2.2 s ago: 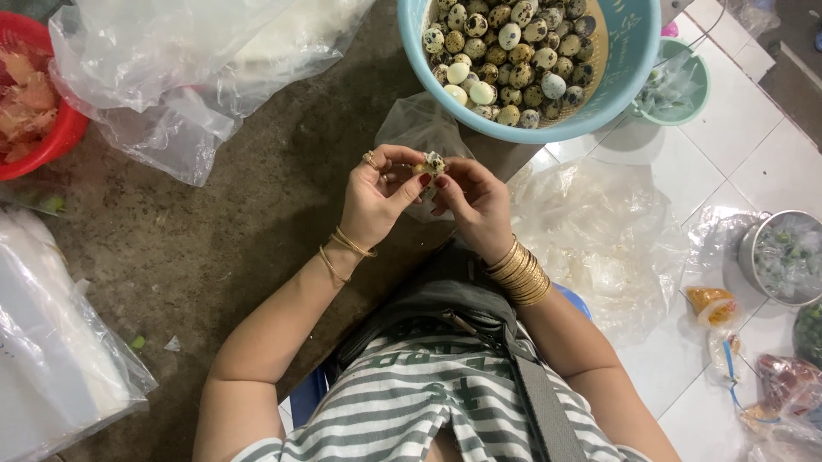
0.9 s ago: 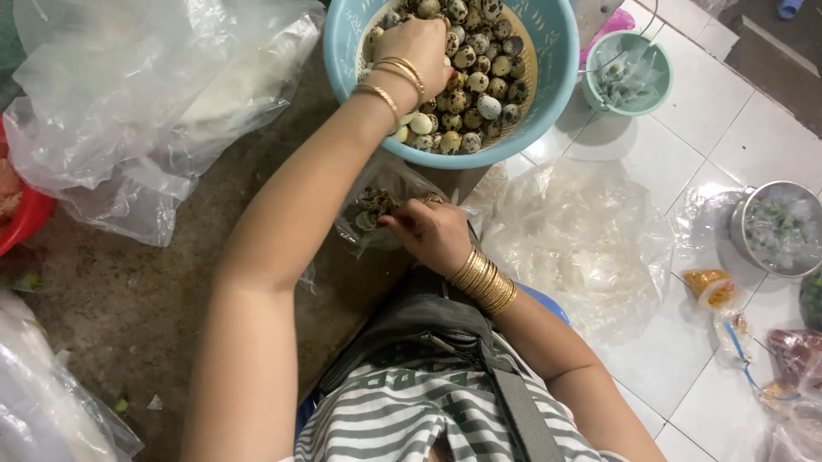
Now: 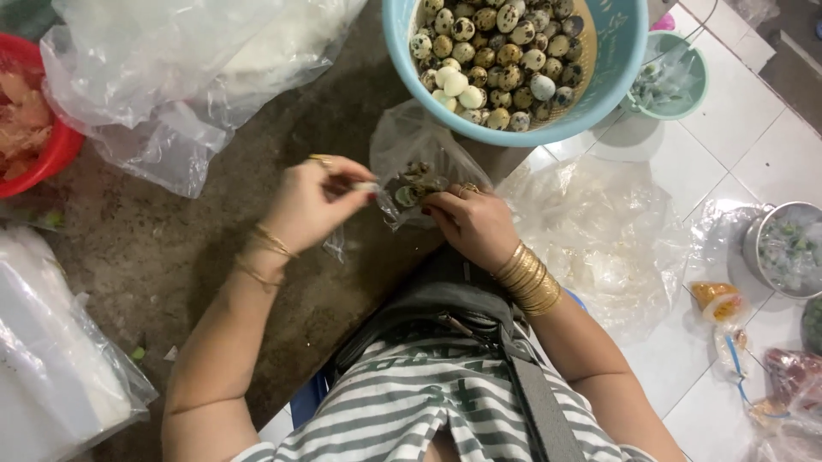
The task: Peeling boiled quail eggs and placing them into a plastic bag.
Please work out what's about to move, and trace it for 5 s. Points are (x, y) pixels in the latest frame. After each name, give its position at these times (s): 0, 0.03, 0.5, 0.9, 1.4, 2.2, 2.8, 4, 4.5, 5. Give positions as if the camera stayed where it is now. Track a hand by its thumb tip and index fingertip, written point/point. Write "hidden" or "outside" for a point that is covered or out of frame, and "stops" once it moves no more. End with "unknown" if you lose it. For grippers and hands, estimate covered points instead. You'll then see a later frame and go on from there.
quail egg: (367, 187) (381, 192) (427, 192) (419, 192) (423, 192) (414, 192) (413, 187) (414, 188) (419, 203) (417, 201)
left hand: (365, 195)/(372, 182) (377, 198)/(384, 185) (437, 209)/(435, 178) (428, 205)/(427, 176) (424, 204)/(427, 184) (426, 208)/(421, 182) (417, 202)/(412, 178) (425, 206)/(416, 166) (422, 217)/(426, 173) (419, 216)/(423, 176)
right hand: (431, 207)/(427, 204) (431, 207)/(428, 204) (447, 191)/(440, 187) (442, 187)/(431, 185) (438, 191)/(438, 190) (431, 192)/(426, 187) (437, 179)/(441, 179) (438, 177)/(429, 176) (433, 196)/(430, 191) (444, 169)/(445, 164)

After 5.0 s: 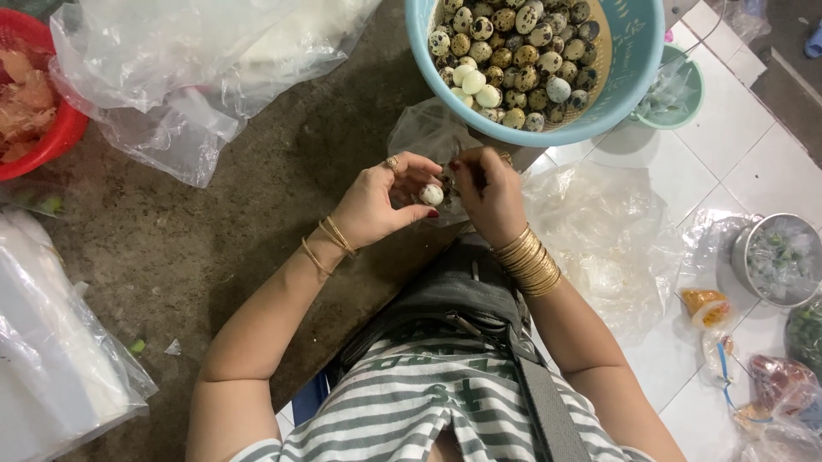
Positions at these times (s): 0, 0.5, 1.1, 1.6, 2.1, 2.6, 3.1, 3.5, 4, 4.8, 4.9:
left hand: (433, 211)/(438, 171) (436, 200)/(429, 165) (440, 198)/(431, 156) (442, 201)/(431, 152) (445, 206)/(433, 153) (441, 195)/(438, 165) (441, 205)/(431, 145) (440, 208)/(441, 178) (436, 181)/(433, 163) (533, 89)/(529, 84) (526, 101)/(519, 106)
right hand: (457, 165)/(458, 160) (441, 181)/(430, 172) (458, 172)/(449, 175) (444, 186)/(437, 175) (464, 172)/(452, 178) (454, 164)/(445, 150) (450, 182)/(437, 179) (455, 163)/(452, 162) (451, 174)/(437, 168) (493, 204)/(483, 207) (625, 235)/(549, 276)

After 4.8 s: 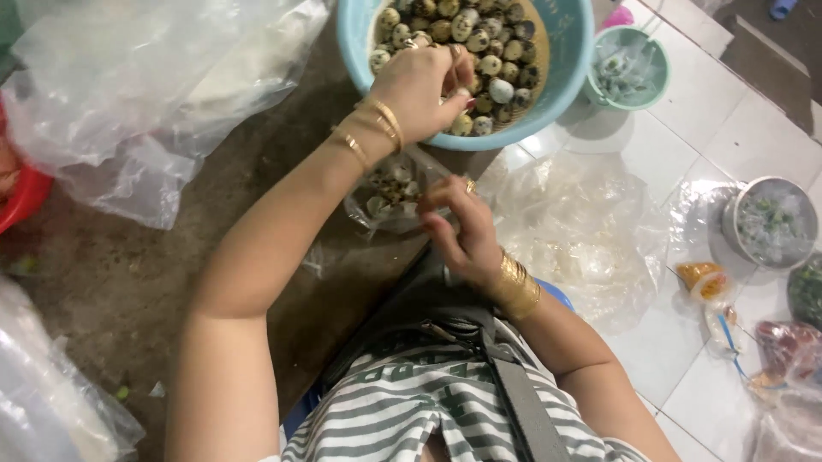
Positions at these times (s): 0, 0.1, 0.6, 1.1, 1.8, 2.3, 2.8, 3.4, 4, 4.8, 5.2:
quail egg: hidden hidden hidden (309, 159) (383, 191) (394, 205) (383, 195) (376, 191) (384, 198) (370, 194) (379, 196)
left hand: (468, 94)/(462, 90) (469, 105)/(463, 110) (458, 70)/(471, 54) (310, 166)/(318, 157) (387, 195)/(388, 179) (398, 209)/(397, 187) (392, 205)/(386, 184) (386, 199)/(378, 182) (396, 206)/(385, 190) (389, 203)/(370, 182) (393, 205)/(379, 183)
right hand: (430, 212)/(424, 215) (520, 234)/(464, 280) outside/(689, 450) (650, 255)/(549, 283) (407, 192)/(399, 191) (422, 178)/(415, 182) (400, 187)/(392, 183) (398, 185)/(388, 175) (410, 186)/(397, 182) (389, 193)/(378, 180) (410, 189)/(392, 184)

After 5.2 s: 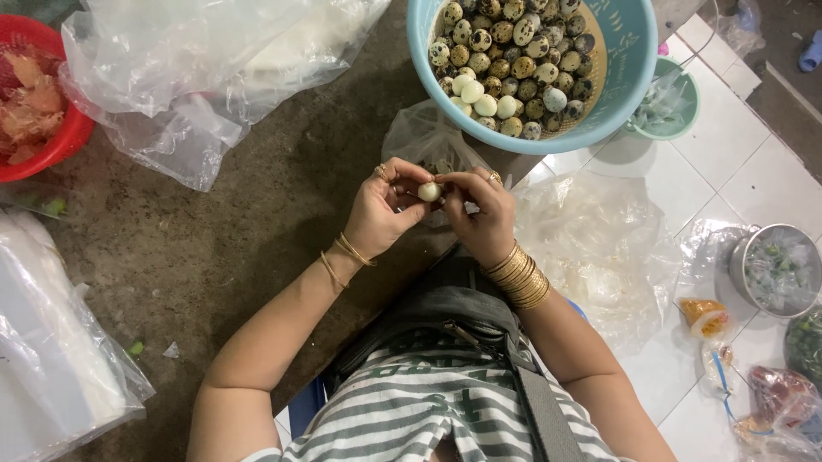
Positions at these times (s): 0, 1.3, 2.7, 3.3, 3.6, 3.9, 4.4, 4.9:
quail egg: (429, 191) (424, 192) hidden hidden (527, 111) stops
pale quail egg: (555, 99) (555, 99) (555, 99) (580, 86) (353, 146) (386, 170) (438, 190) (432, 201)
left hand: (438, 202)/(426, 179) (427, 193)/(428, 172) (526, 102)/(522, 91) (581, 85)/(581, 87) (354, 152)/(351, 144) (383, 178)/(388, 165) (437, 198)/(440, 182) (435, 212)/(438, 188)
right hand: (456, 188)/(440, 181) (461, 170)/(451, 174) (445, 197)/(444, 186) (452, 193)/(450, 183) (450, 195)/(443, 186) (445, 187)/(446, 189) (451, 194)/(442, 190) (451, 191)/(445, 193)

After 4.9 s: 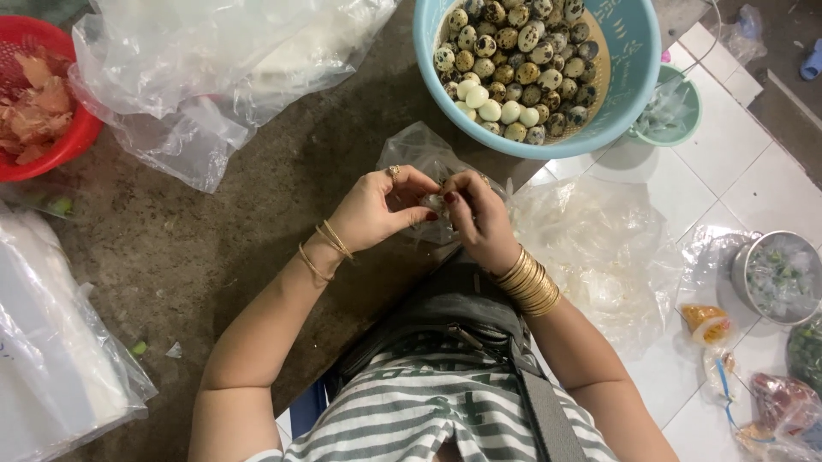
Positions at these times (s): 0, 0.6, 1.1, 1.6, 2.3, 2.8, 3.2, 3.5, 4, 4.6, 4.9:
pale quail egg: (434, 203) (426, 192) (434, 194) (438, 202) (435, 188) (424, 188) (425, 191) (427, 193) (429, 192) (418, 189) (469, 122)
left hand: (437, 214)/(441, 191) (438, 215)/(434, 177) (443, 210)/(435, 183) (441, 217)/(442, 168) (440, 202)/(436, 167) (429, 192)/(426, 173) (433, 189)/(427, 175) (434, 199)/(430, 169) (427, 199)/(428, 163) (425, 196)/(429, 159) (481, 130)/(485, 100)
right hand: (453, 193)/(447, 196) (453, 185)/(450, 181) (453, 189)/(449, 189) (466, 172)/(459, 174) (465, 181)/(451, 181) (437, 196)/(441, 172) (444, 189)/(435, 179) (453, 185)/(440, 182) (456, 184)/(447, 189) (475, 173)/(465, 174) (437, 196)/(437, 183)

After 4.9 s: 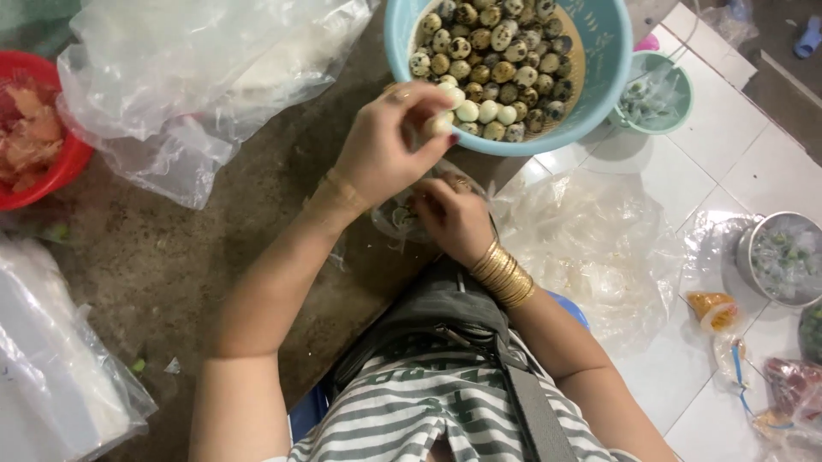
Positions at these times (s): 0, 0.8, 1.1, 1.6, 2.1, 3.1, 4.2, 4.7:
pale quail egg: (439, 124) (484, 126) stops
quail egg: hidden (501, 63) (307, 175) (409, 197) (410, 208) (421, 207) (410, 202) (410, 210)
left hand: (451, 132)/(451, 102) (501, 79)/(520, 44) (313, 180)/(314, 168) (412, 204)/(411, 186) (410, 213)/(413, 198) (421, 220)/(419, 199) (411, 212)/(409, 188) (417, 216)/(406, 202)
right hand: (419, 199)/(418, 186) (437, 203)/(432, 188) (422, 213)/(417, 199) (426, 219)/(418, 219) (424, 209)/(417, 206) (440, 191)/(431, 188) (436, 188)/(420, 182) (428, 200)/(414, 195)

